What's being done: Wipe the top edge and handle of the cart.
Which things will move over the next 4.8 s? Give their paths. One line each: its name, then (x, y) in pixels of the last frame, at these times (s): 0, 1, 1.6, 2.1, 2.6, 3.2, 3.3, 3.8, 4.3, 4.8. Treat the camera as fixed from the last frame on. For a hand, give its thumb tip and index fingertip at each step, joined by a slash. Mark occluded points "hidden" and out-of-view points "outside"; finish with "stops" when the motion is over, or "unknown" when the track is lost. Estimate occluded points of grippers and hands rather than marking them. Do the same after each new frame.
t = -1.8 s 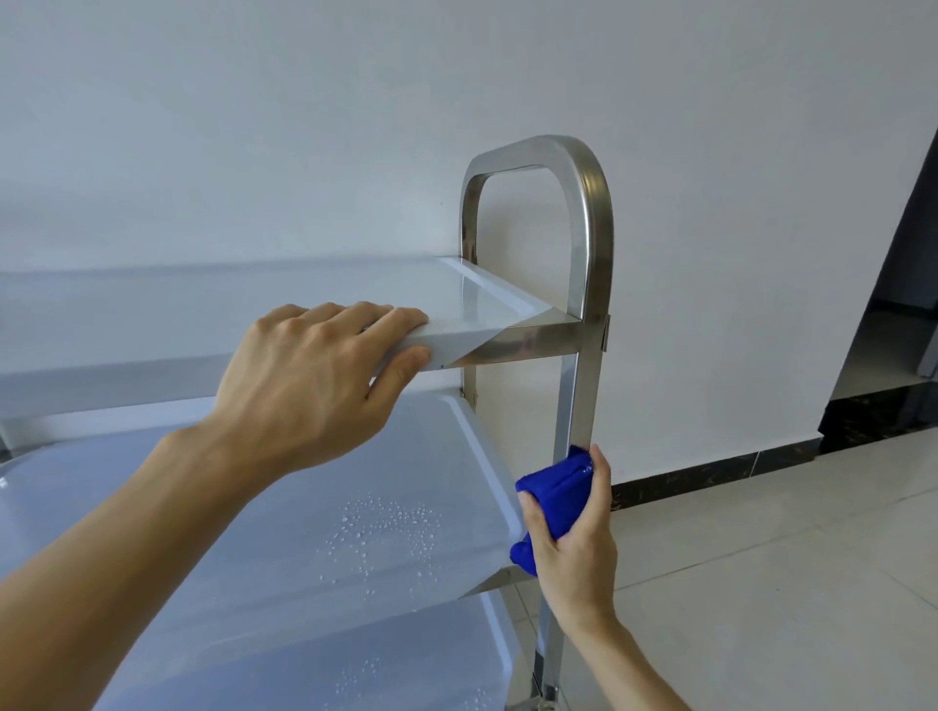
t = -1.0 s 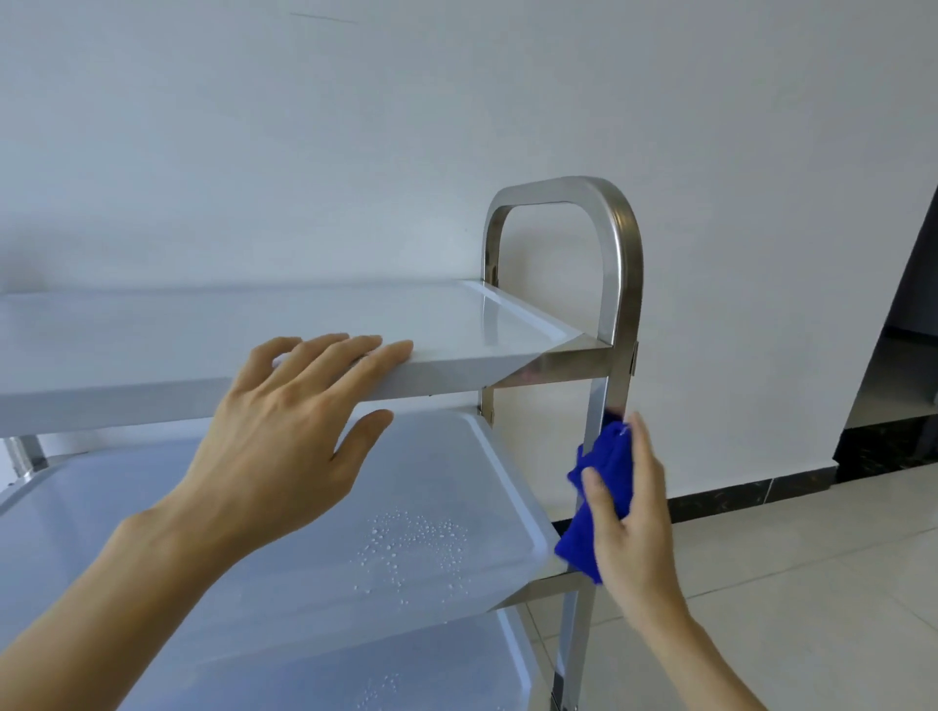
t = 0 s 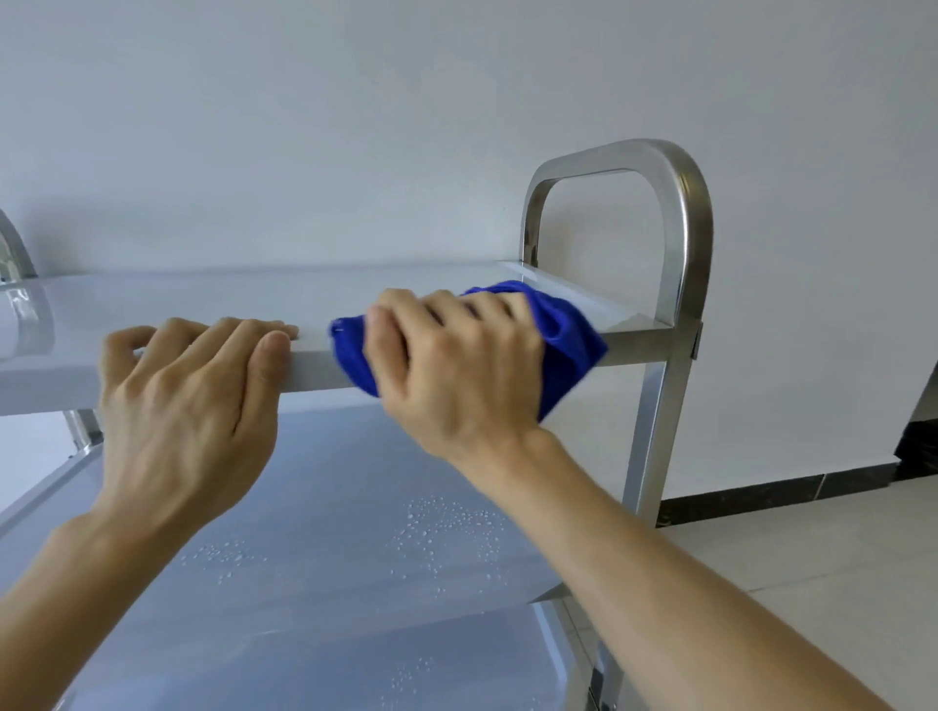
blue cleaning cloth: (476, 340) (459, 352) (371, 375) outside (83, 387) outside outside outside outside outside
left hand: (254, 329)/(279, 341) (157, 342)/(191, 328) outside outside outside outside outside outside outside outside
right hand: (398, 299)/(409, 324) (378, 305)/(415, 338) (346, 296)/(372, 334) outside outside/(94, 328) outside outside (15, 255)/(60, 300) outside/(66, 364) outside

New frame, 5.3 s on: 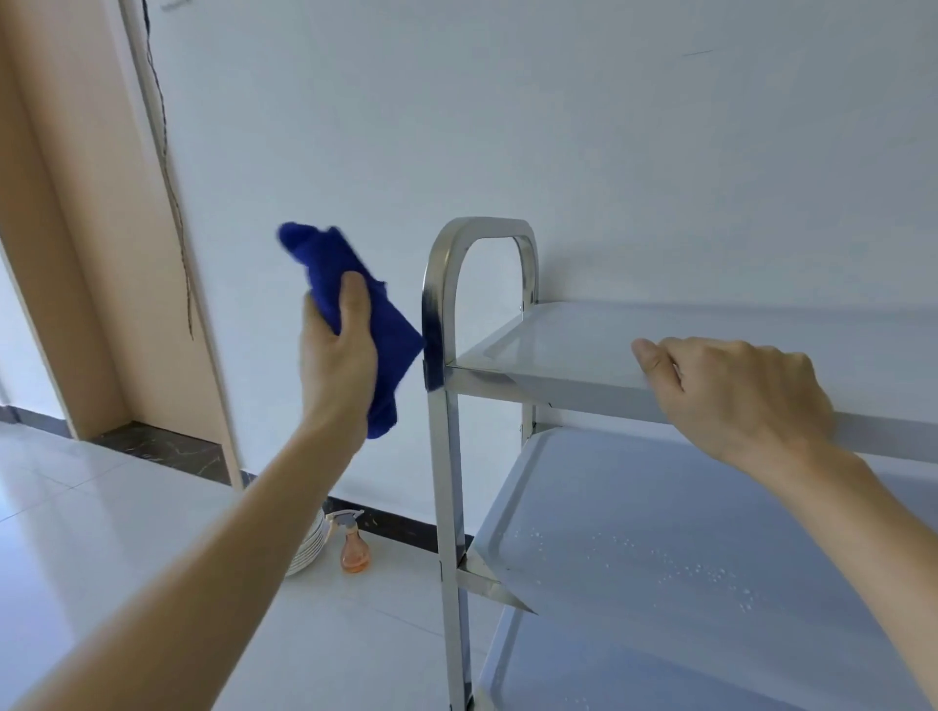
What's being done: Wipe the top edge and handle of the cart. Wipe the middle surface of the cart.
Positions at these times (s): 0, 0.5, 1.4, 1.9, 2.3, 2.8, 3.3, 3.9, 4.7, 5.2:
blue cleaning cloth: (359, 323) (450, 429) (441, 517) (551, 586) (553, 576) (537, 561) (525, 549) (637, 565) (683, 527) (600, 457)
left hand: (349, 276)/(358, 279) (473, 451)/(427, 408) (451, 539)/(428, 506) (599, 627)/(587, 551) (578, 589)/(580, 549) (572, 547)/(568, 539) (545, 519)/(543, 513) (656, 544)/(660, 529) (696, 512)/(700, 499) (628, 449)/(609, 445)
right hand: (649, 341)/(687, 389) (651, 336)/(697, 389) (645, 340)/(687, 393) (648, 343)/(679, 386) (679, 538)/(671, 542) (728, 613)/(723, 592) (746, 608)/(733, 566) (810, 624)/(784, 568) (807, 609)/(788, 562) (813, 607)/(780, 558)

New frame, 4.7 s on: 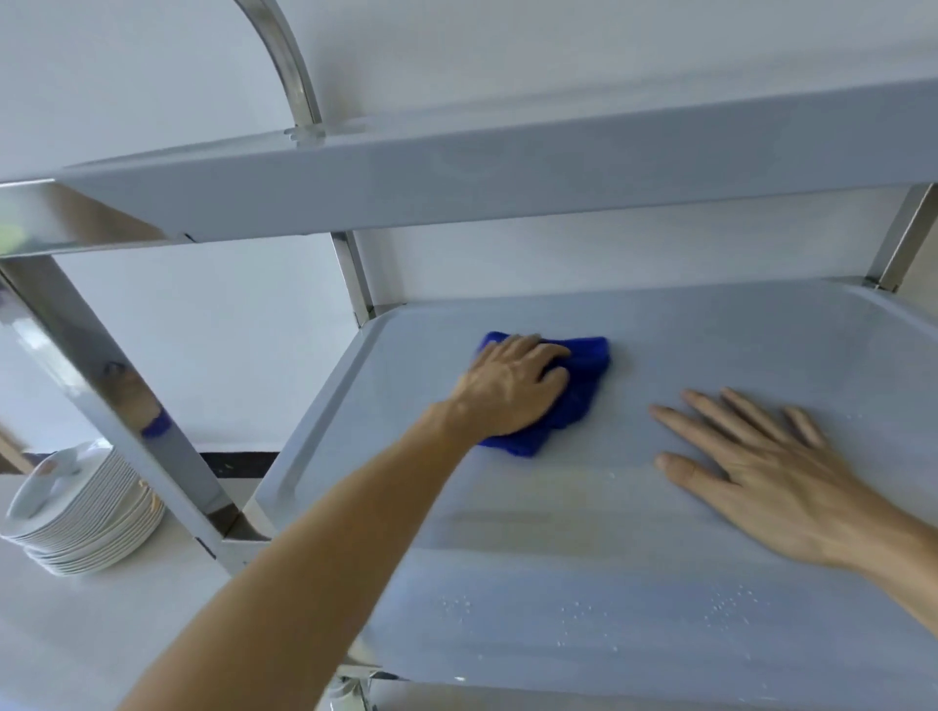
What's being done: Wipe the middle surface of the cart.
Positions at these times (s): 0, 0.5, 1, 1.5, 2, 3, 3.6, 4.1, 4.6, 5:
blue cleaning cloth: (542, 388) (449, 328) (569, 334) (573, 419) (341, 492) (637, 510) (720, 525) outside (834, 544) outside
left hand: (553, 367)/(559, 351) (479, 310)/(460, 311) (598, 315)/(600, 310) (617, 411)/(610, 371) (338, 489)/(350, 445) (488, 433)/(495, 437) (492, 446)/(516, 438) (572, 418)/(561, 415) (629, 451)/(634, 421) (646, 443)/(632, 405)
right hand: (676, 456)/(653, 402) (682, 455)/(644, 399) (664, 450)/(651, 385) (714, 419)/(703, 381) (710, 420)/(692, 389) (736, 408)/(712, 401) (664, 495)/(649, 472) outside/(908, 438) (751, 513)/(731, 473) outside

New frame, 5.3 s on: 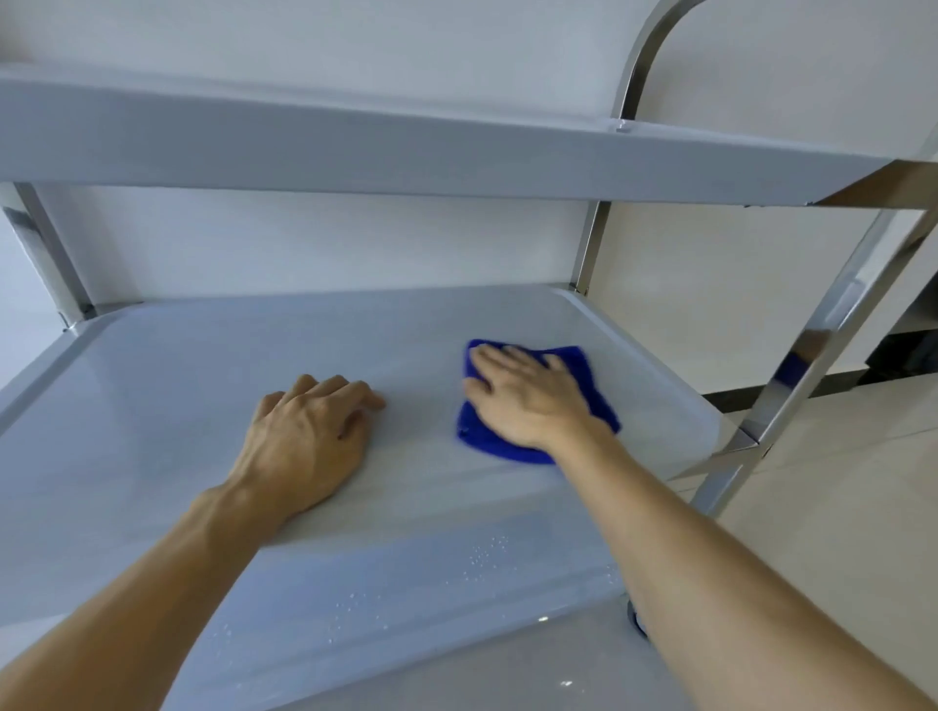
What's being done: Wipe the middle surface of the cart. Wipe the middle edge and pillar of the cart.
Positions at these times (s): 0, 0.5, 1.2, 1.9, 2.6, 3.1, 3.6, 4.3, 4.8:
blue cleaning cloth: (535, 402) (629, 377) (600, 342) (534, 329) (454, 395) (449, 378) (383, 441) (693, 481) outside
left hand: (359, 410)/(382, 399) (365, 400)/(369, 372) (363, 399)/(366, 363) (366, 400)/(367, 368) (341, 394)/(357, 370) (285, 432)/(294, 425) (268, 418)/(285, 425) (589, 521)/(607, 481) (621, 560)/(624, 493)
right hand: (471, 377)/(473, 354) (595, 343)/(600, 347) (578, 314)/(577, 330) (504, 324)/(500, 305) (393, 391)/(391, 355) (388, 371)/(396, 336) (296, 457)/(306, 401) (663, 487)/(653, 442) outside

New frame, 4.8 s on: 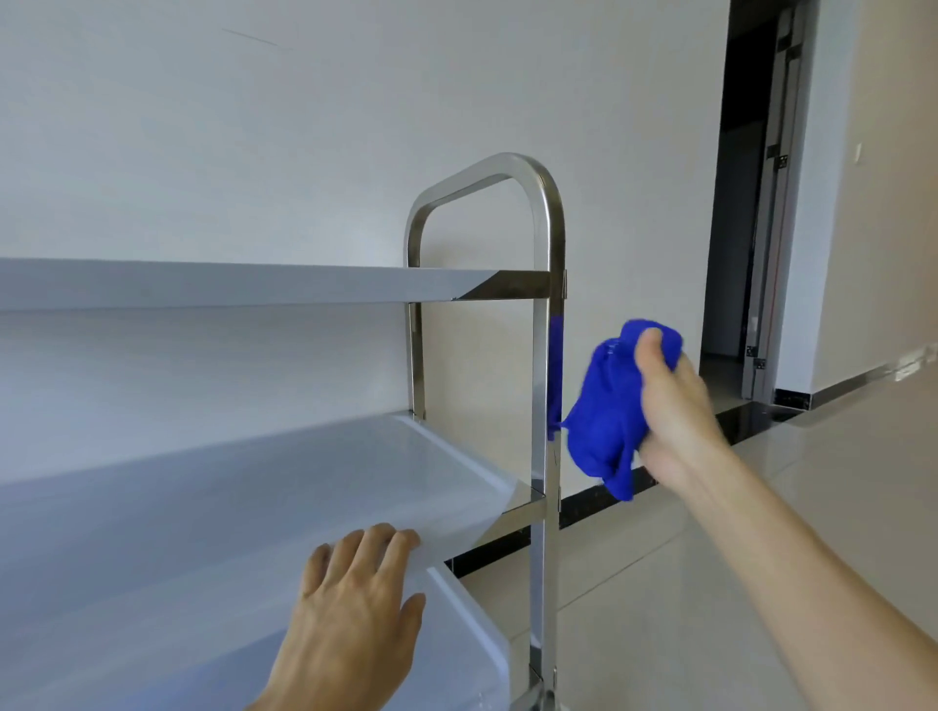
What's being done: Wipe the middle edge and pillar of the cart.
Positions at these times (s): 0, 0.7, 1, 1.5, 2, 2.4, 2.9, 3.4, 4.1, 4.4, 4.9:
blue cleaning cloth: (619, 403) (538, 392) (546, 498) (536, 591) (535, 601) (537, 645) (555, 691) outside outside hidden outside
left hand: (423, 638)/(417, 564) (406, 652)/(401, 562) (409, 642)/(402, 554) (406, 615)/(399, 546) (407, 610)/(397, 545) (404, 600)/(399, 544) (412, 706)/(437, 660) outside/(308, 680) outside unknown
right hand: (645, 327)/(625, 336) (515, 344)/(562, 320) (534, 457)/(539, 442) (509, 551)/(545, 534) (507, 551)/(543, 542) (507, 626)/(545, 592) (535, 631)/(548, 625) outside outside outside outside

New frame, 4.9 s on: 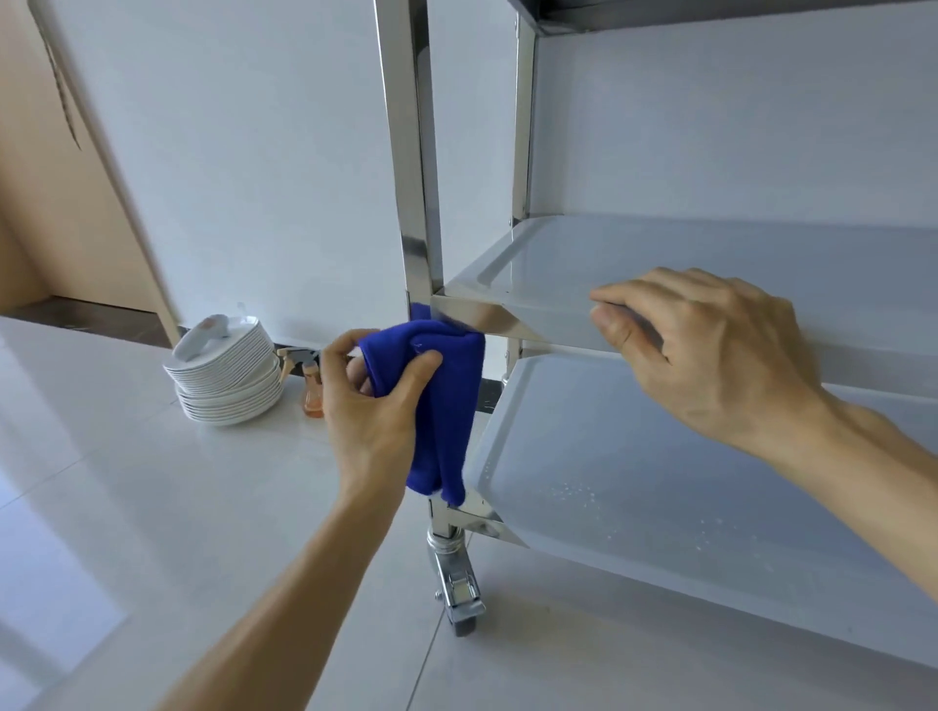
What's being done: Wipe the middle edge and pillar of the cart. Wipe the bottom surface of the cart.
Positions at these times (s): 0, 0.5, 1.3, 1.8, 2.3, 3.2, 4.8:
blue cleaning cloth: (432, 403) (437, 380) (441, 456) (434, 410) (446, 505) (517, 488) (583, 475)
left hand: (431, 356)/(379, 335) (424, 353)/(380, 317) (484, 445)/(431, 418) (472, 397)/(415, 373) (478, 478)/(437, 455) (569, 483)/(559, 434) (673, 489)/(672, 458)
right hand: (609, 302)/(604, 303) (607, 304)/(602, 299) (605, 303)/(600, 294) (601, 310)/(594, 293) (626, 324)/(605, 305) (707, 501)/(699, 470) (644, 463)/(624, 438)

